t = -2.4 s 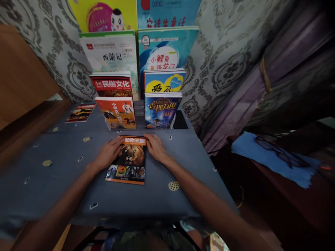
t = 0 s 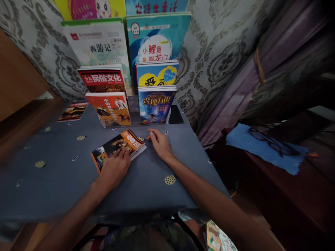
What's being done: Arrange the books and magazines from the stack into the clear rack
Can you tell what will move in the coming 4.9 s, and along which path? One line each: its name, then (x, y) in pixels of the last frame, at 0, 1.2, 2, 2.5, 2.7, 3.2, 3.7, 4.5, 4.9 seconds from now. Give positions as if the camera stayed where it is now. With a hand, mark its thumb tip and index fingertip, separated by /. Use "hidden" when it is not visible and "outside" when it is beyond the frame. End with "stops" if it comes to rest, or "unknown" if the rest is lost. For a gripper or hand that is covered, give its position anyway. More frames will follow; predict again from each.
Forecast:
left hand: (128, 156)/(129, 153) (113, 178)/(112, 164) (123, 167)/(119, 158) (120, 166)/(121, 158) (113, 166)/(121, 160) (121, 167)/(121, 160) (125, 140)/(128, 136) (125, 170)/(134, 163) (116, 161)/(122, 155)
right hand: (150, 132)/(145, 130) (138, 143)/(133, 139) (139, 142)/(133, 137) (136, 148)/(128, 144) (135, 150)/(126, 146) (129, 160)/(123, 159) (129, 160)/(124, 161) (134, 150)/(129, 152) (131, 155)/(127, 155)

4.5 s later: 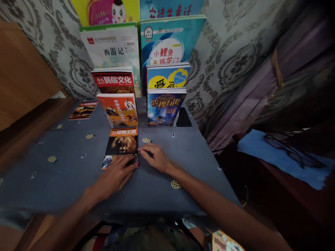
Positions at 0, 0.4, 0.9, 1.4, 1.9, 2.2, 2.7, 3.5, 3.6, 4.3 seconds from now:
lion cover magazine with orange title: (122, 147) (122, 147) (122, 147) (123, 148) (124, 150) (123, 149) (126, 151) (125, 155) stops
left hand: (131, 171)/(140, 164) (123, 161)/(128, 155) (112, 149)/(114, 143) (114, 147)/(114, 141) (111, 144)/(112, 142) (111, 144)/(113, 142) (114, 143)/(117, 141) (145, 149)/(141, 145) stops
right hand: (141, 151)/(136, 152) (138, 156)/(134, 156) (138, 157)/(135, 156) (136, 157)/(134, 149) (138, 157)/(134, 149) (139, 154)/(134, 146) (142, 142)/(142, 133) (152, 134)/(150, 134) (152, 133)/(150, 133) (147, 141)/(147, 136)

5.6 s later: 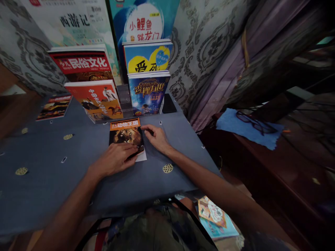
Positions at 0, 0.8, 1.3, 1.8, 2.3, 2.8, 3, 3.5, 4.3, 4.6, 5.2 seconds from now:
lion cover magazine with orange title: (127, 139) (126, 142) (129, 143) (121, 136) (128, 140) (128, 139) (129, 140) (130, 139) (128, 139) (124, 141) (123, 140)
left hand: (137, 156)/(140, 153) (116, 136)/(115, 131) (115, 134)/(117, 129) (102, 124)/(107, 119) (114, 149)/(120, 145) (122, 138)/(126, 132) (129, 130)/(131, 126) (134, 124)/(135, 122) (145, 124)/(136, 120) (143, 122)/(137, 120) (141, 120)/(138, 121)
right hand: (145, 132)/(139, 129) (133, 138)/(132, 130) (135, 138)/(133, 130) (139, 132)/(140, 132) (147, 135)/(138, 137) (148, 132)/(140, 131) (149, 125)/(142, 120) (146, 118)/(142, 109) stops

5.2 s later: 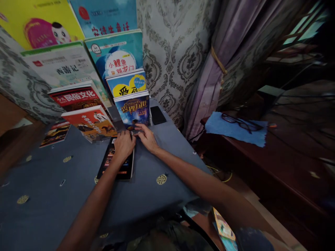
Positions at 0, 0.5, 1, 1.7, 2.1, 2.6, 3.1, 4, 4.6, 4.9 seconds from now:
lion cover magazine with orange title: (118, 156) (119, 155) (118, 156) (118, 156) (119, 157) (118, 157) (122, 182) (113, 158) (90, 123) (93, 121)
left hand: (133, 135)/(130, 136) (131, 142)/(132, 140) (128, 177)/(130, 169) (111, 149)/(115, 142) (111, 148)/(115, 141) (111, 149)/(114, 141) (112, 171)/(117, 160) (91, 167)/(100, 154) (69, 128)/(70, 119) (75, 125)/(77, 119)
right hand: (139, 133)/(134, 125) (138, 133)/(132, 130) (133, 142)/(127, 138) (118, 153)/(110, 147) (119, 149)/(123, 137) (117, 173)/(119, 154) (133, 240)/(120, 199) (127, 157)/(124, 150) (100, 122)/(100, 116) (103, 120)/(104, 115)

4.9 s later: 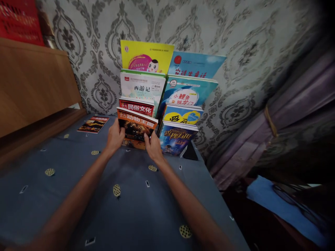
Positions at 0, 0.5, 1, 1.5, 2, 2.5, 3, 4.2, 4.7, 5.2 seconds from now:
left hand: (121, 128)/(124, 123) (121, 130)/(120, 122) (118, 131)/(122, 123) (121, 129)/(121, 128) (120, 129)/(121, 127) (120, 129)/(121, 127) (120, 129)/(121, 127) (119, 133)/(124, 124) (109, 135)/(112, 129) (101, 131)/(96, 130)
right hand: (145, 134)/(146, 129) (147, 135)/(150, 131) (148, 136)/(147, 135) (147, 139)/(149, 139) (147, 140)/(148, 139) (148, 139)/(148, 139) (148, 139)/(148, 140) (148, 147)/(149, 136) (145, 164)/(142, 153) (149, 159)/(147, 147)

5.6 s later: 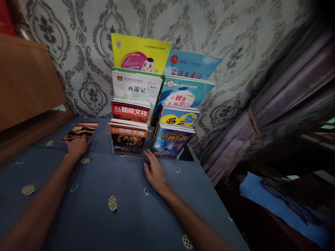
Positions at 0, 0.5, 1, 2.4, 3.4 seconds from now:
dark and gold magazine with red title: (81, 132) (80, 135) (85, 154) (110, 183) (135, 192)
left hand: (90, 139)/(85, 140) (83, 142)/(85, 141) (102, 154)/(93, 162) (93, 169)/(94, 170) (122, 181)/(126, 170)
right hand: (146, 164)/(144, 152) (146, 164)/(142, 156) (145, 165)/(141, 158) (144, 169)/(138, 164) (128, 191)/(125, 177)

